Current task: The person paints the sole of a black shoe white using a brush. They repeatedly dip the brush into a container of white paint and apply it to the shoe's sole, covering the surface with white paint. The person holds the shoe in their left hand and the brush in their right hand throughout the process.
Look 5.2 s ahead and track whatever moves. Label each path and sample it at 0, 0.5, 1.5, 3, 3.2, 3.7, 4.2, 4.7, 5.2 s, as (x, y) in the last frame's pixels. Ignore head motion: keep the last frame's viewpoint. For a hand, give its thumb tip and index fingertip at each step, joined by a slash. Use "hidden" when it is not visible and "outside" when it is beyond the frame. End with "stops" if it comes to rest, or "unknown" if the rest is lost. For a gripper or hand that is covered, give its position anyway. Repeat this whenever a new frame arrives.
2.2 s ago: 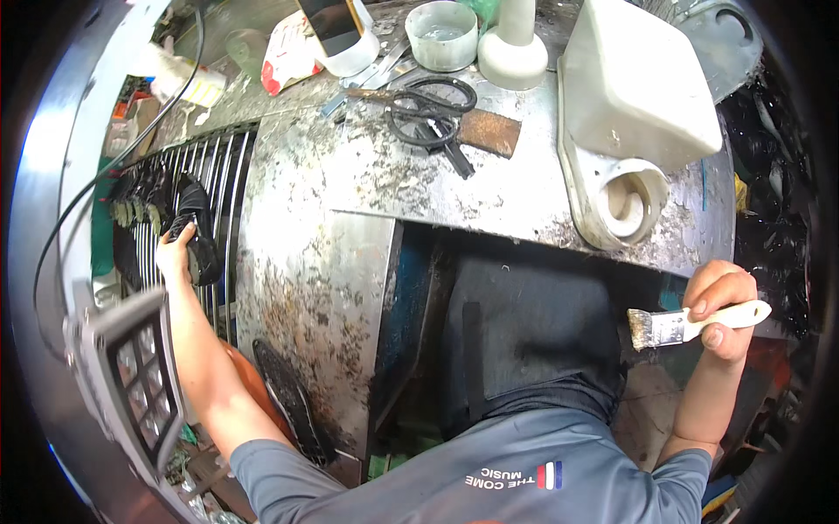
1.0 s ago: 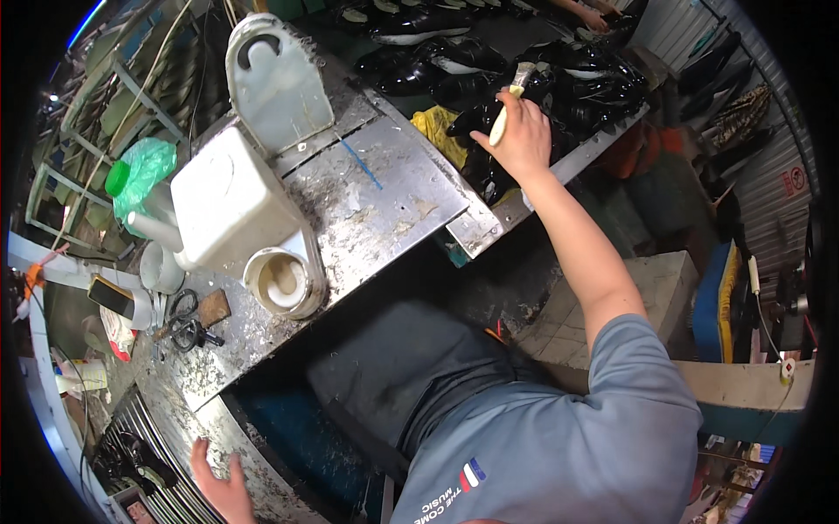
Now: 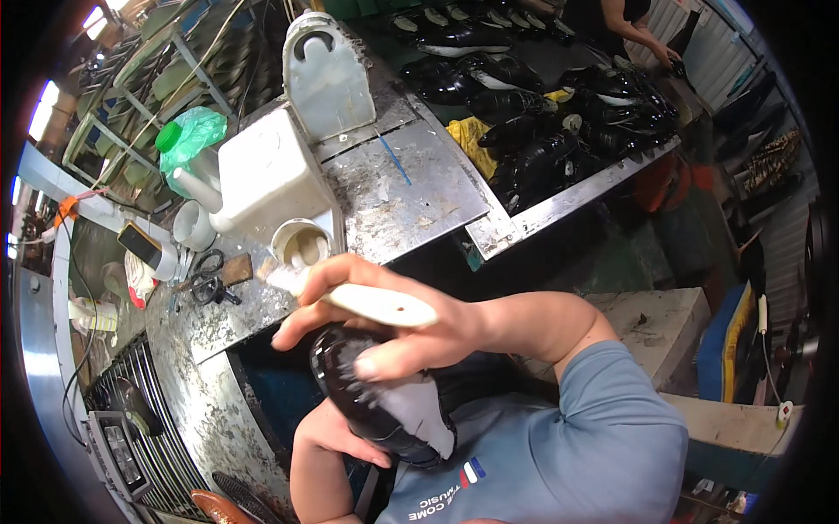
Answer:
paintbrush with cream handle: (347, 296) (341, 235) (333, 255) (372, 421) (372, 423) (328, 424) (314, 398) (334, 397) (356, 407)
glossy black shoe: (383, 397) (348, 441) (325, 454) (292, 435) (294, 434) (319, 430) (323, 432) (311, 429) (311, 432)
left hand: (382, 473)/(403, 379) (368, 483)/(355, 418) (312, 446)/(280, 440) (269, 434)/(245, 415) (278, 425)/(236, 405) (344, 441)/(296, 407) (375, 481)/(348, 433) (332, 474)/(337, 426) (303, 466)/(318, 419)
right hand: (368, 371)/(302, 296) (328, 250)/(327, 235) (327, 274)/(315, 252) (371, 438)/(349, 430) (374, 442)/(351, 433) (337, 442)/(307, 430) (312, 409)/(286, 405) (331, 408)/(310, 405) (351, 420)/(336, 414)

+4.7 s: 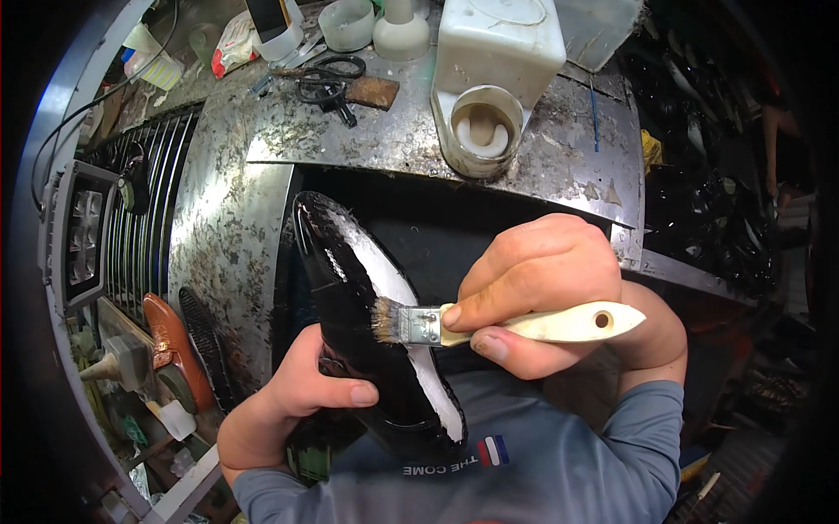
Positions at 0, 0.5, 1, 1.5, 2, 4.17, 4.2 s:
paintbrush with cream handle: (502, 326) (502, 347) (533, 135) (557, 143) (488, 310) (470, 323) (469, 318)
glossy black shoe: (374, 321) (367, 322) (365, 328) (356, 323) (366, 326) (370, 374) (371, 374)
left hand: (377, 394)/(400, 331) (339, 365)/(373, 307) (325, 352)/(351, 305) (318, 345)/(346, 302) (341, 360)/(366, 301) (386, 321)/(471, 357) (386, 321)/(471, 358)
right hand: (480, 334)/(459, 317) (480, 357)/(471, 342) (517, 135)/(520, 125) (531, 146)/(534, 121) (442, 323)/(441, 299) (456, 374)/(442, 373) (456, 371)/(444, 370)

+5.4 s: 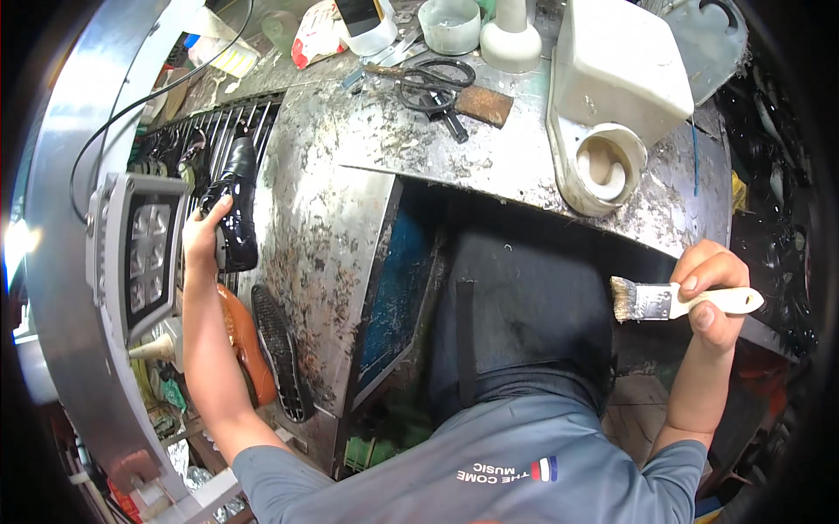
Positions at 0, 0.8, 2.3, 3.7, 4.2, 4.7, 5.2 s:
paintbrush with cream handle: (684, 300) (709, 254) hidden (685, 206) (654, 302) (629, 351) (629, 431)
glossy black shoe: (236, 206) (210, 144) (213, 173) stops
glossy black shoe: hidden hidden (743, 400) (433, 367) (476, 402) (476, 393) (465, 370)
left hand: (228, 199)/(229, 200) (215, 155)/(194, 161) (571, 409)/(616, 293) (472, 411)/(463, 337) (445, 395)/(466, 401) (451, 439)/(491, 441) (428, 364)/(455, 361)
right hand: (696, 320)/(685, 288) (699, 262)/(691, 228) unknown

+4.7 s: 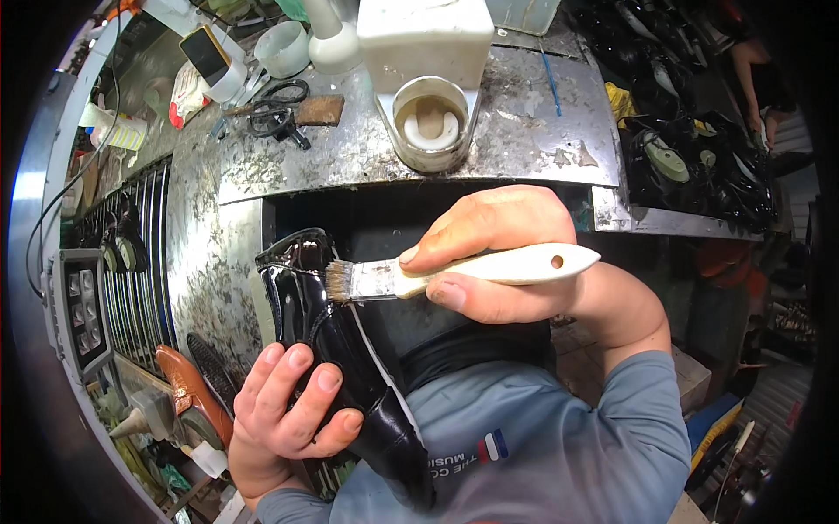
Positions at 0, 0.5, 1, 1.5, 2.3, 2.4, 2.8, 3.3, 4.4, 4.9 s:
paintbrush with cream handle: (456, 272) (493, 358) (503, 392) (486, 407) (463, 338) (461, 339) (462, 357) (501, 112) (434, 319) (486, 374)
glossy black shoe: (343, 360) (327, 341) (323, 332) (350, 344) (342, 337) (345, 338) (344, 345) (337, 345) (341, 353) (330, 344)
left hand: (347, 413)/(362, 401) (299, 345)/(305, 332) (295, 311)/(256, 267) (358, 348)/(319, 291) (377, 423)/(383, 341) (369, 424)/(381, 348) (334, 401)/(362, 341) (313, 383)/(334, 320) (319, 391)/(343, 318) (294, 361)/(321, 315)
right hand: (428, 289)/(417, 263) (471, 374)/(449, 354) (487, 416)/(464, 396) (482, 435)/(451, 409) (441, 343)/(402, 333) (438, 344)/(402, 332) (439, 369)/(427, 357) (475, 117)/(472, 104) (390, 337)/(377, 312) (443, 395)/(434, 385)

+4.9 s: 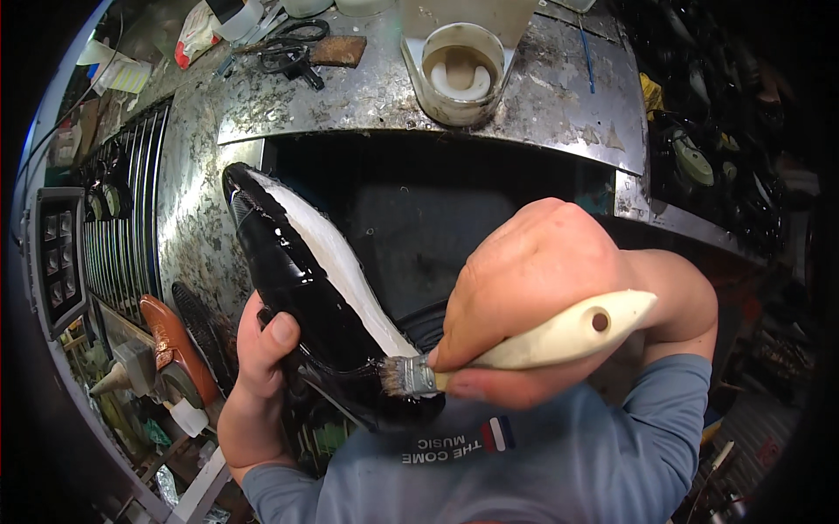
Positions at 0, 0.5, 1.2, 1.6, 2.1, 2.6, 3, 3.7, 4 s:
paintbrush with cream handle: (511, 354) (536, 387) (487, 331) (450, 302) (491, 223) (563, 181) (567, 156) (514, 135) (716, 177)
glossy black shoe: (325, 301) (352, 314) (343, 355) (356, 360) (330, 318) (189, 226) (135, 206) (113, 184) (118, 187)
left hand: (282, 318)/(317, 268) (275, 281)/(333, 248) (350, 266)/(417, 250) (372, 290)/(437, 284) (314, 276)/(374, 256) (192, 239)/(181, 219) (130, 194)/(125, 198) (133, 181)/(115, 196) (131, 190)/(116, 191)
right hand: (458, 374)/(450, 361) (478, 405)/(467, 393) (424, 369)/(407, 371) (441, 362)/(434, 355) (519, 279)/(472, 222) (596, 205)/(561, 167) (590, 168)/(565, 147) (504, 154)/(494, 123) (697, 172)/(702, 148)

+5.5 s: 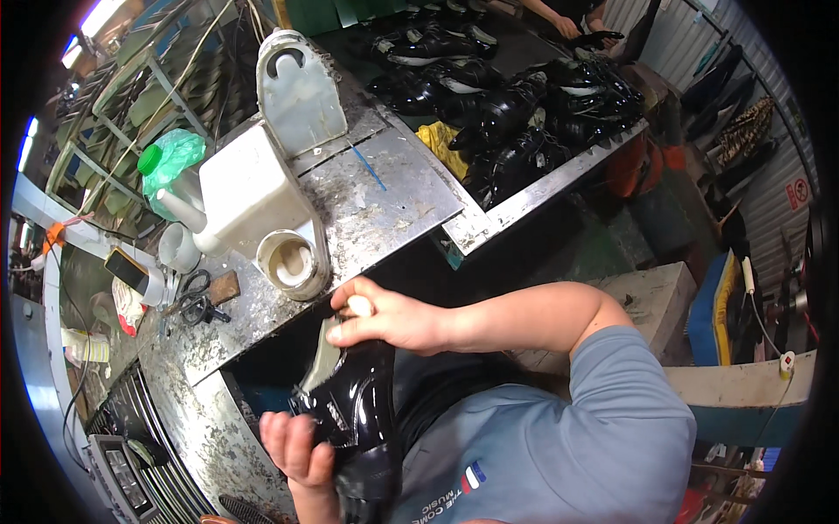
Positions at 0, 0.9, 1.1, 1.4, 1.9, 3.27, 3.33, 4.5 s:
paintbrush with cream handle: (357, 308) (304, 243) (306, 248) (319, 247) (342, 335) (373, 425) (374, 425) (324, 404)
glossy black shoe: (357, 413) (347, 461) (347, 466) (326, 465) (306, 450) (286, 442) (288, 442) (317, 438)
left hand: (313, 442)/(302, 431) (381, 504)/(353, 436) (393, 505)/(353, 439) (380, 493)/(326, 433) (310, 471)/(295, 461) (273, 437)/(239, 423) (274, 434)/(237, 420) (364, 484)/(338, 428)
right hand: (329, 335)/(329, 308) (297, 252)/(293, 241) (297, 254)/(290, 244) (309, 254)/(303, 244) (345, 355)/(320, 342) (373, 446)/(346, 436) (375, 447)/(348, 438) (318, 419)/(289, 417)

